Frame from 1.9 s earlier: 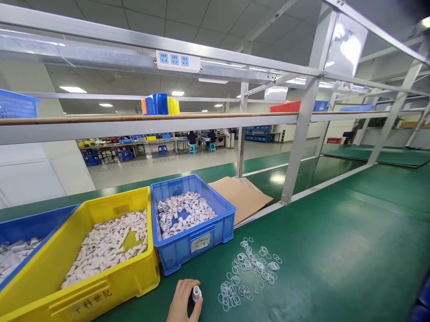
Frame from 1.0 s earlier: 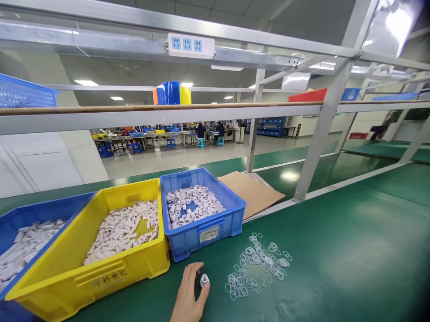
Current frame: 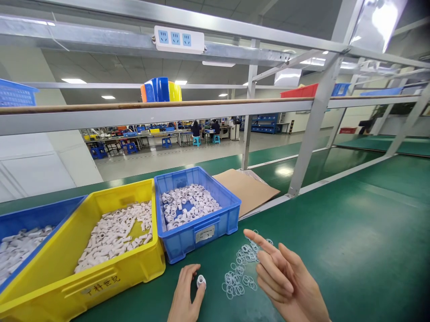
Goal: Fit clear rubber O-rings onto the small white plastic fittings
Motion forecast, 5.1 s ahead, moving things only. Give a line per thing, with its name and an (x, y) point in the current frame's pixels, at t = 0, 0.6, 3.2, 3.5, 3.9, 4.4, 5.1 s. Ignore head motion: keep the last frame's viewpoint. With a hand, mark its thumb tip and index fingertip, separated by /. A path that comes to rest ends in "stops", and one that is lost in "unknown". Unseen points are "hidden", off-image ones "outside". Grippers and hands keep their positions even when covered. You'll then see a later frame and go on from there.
small white flanged fitting: hidden hidden hidden hidden (146, 246) (209, 314) (214, 315)
clear rubber O-ring: hidden hidden hidden hidden hidden (225, 275) (257, 292)
right hand: (277, 242)/(251, 235) (277, 243)/(261, 249) (234, 268)/(233, 267) (229, 273)/(227, 269) (231, 274)/(229, 274) (226, 273)/(226, 273) (254, 293)/(255, 292)

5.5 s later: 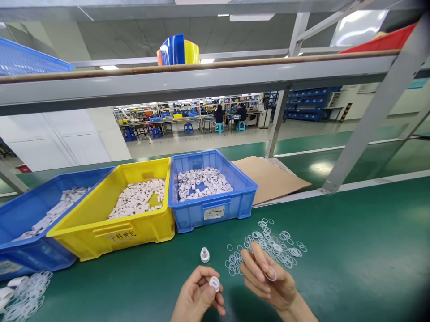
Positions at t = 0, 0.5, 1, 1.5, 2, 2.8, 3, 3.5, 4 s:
small white flanged fitting: (214, 284) (216, 286) (215, 281) (219, 287) (218, 287) (211, 276) (211, 276) (193, 266) (203, 278)
clear rubber O-ring: (271, 274) (271, 275) (222, 269) (219, 275) (219, 279) (214, 276) hidden hidden hidden
left hand: (215, 284)/(219, 280) (216, 282)/(221, 281) (217, 285)/(218, 273) (224, 291)/(220, 268) (222, 289)/(220, 270) (214, 277)/(213, 277) (211, 276)/(213, 277) (194, 263)/(196, 267) (201, 270)/(203, 274)
right hand: (268, 273)/(268, 272) (266, 274)/(268, 274) (222, 264)/(227, 274) (220, 268)/(223, 279) (219, 270)/(223, 281) (218, 277)/(220, 287) (219, 268)/(224, 281) (230, 245)/(233, 257) (224, 256)/(228, 263)

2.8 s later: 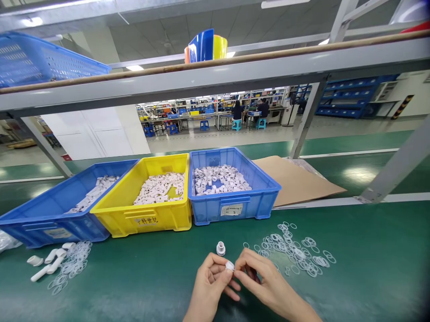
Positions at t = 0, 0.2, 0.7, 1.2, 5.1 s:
small white flanged fitting: (229, 267) (229, 268) (212, 255) (222, 267) hidden
clear rubber O-ring: hidden hidden hidden (245, 261) (217, 253)
left hand: (233, 268)/(230, 269) (230, 267)/(230, 269) (214, 252)/(215, 256) (220, 260)/(222, 264) (218, 276)/(217, 250)
right hand: (236, 269)/(238, 279) (238, 261)/(242, 274) (250, 242)/(252, 253) (243, 251)/(246, 259) (220, 256)/(221, 259)

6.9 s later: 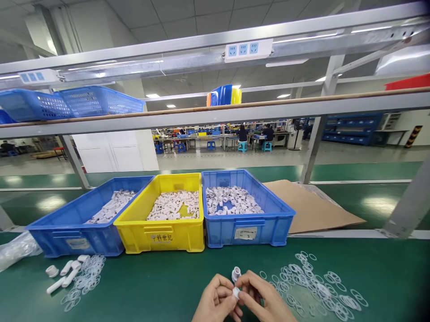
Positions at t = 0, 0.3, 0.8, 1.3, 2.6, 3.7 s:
small white flanged fitting: (236, 293) (236, 294) (237, 292) (237, 291) (206, 279) (206, 283)
left hand: (237, 297)/(233, 293) (237, 299)/(233, 293) (239, 299)/(236, 293) (235, 296)/(236, 295) (209, 282)/(212, 281) (132, 232)/(134, 232)
right hand: (238, 288)/(237, 293) (237, 289)/(237, 297) (239, 285)/(240, 293) (238, 286)/(239, 293) (252, 280)/(255, 279) unknown

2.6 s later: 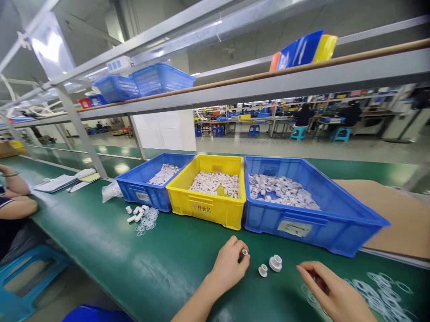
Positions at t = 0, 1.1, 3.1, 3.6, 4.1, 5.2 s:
white plastic elbow fitting: hidden hidden hidden hidden (198, 197) (262, 276)
white plastic elbow fitting: hidden hidden hidden hidden (196, 208) (251, 293)
clear rubber O-ring: hidden hidden hidden hidden (296, 261) (267, 269)
left hand: (247, 257)/(250, 257) (182, 196)/(183, 197) (175, 189)/(173, 190) unknown

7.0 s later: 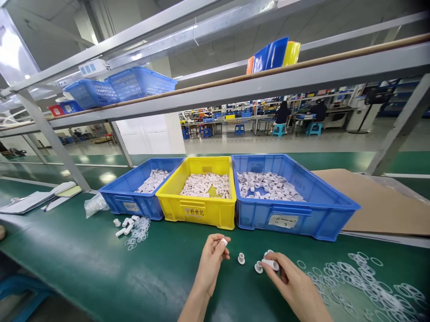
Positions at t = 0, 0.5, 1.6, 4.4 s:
white plastic elbow fitting: (270, 264) (263, 267) (261, 265) hidden
white plastic elbow fitting: (222, 244) (226, 244) (232, 247) (280, 281)
left hand: (223, 240)/(225, 240) (227, 243)/(227, 239) (230, 245)/(232, 243) (284, 283)/(272, 271)
right hand: (264, 267)/(265, 265) (258, 268)/(261, 266) (257, 265)/(259, 270) (290, 255)/(294, 265)

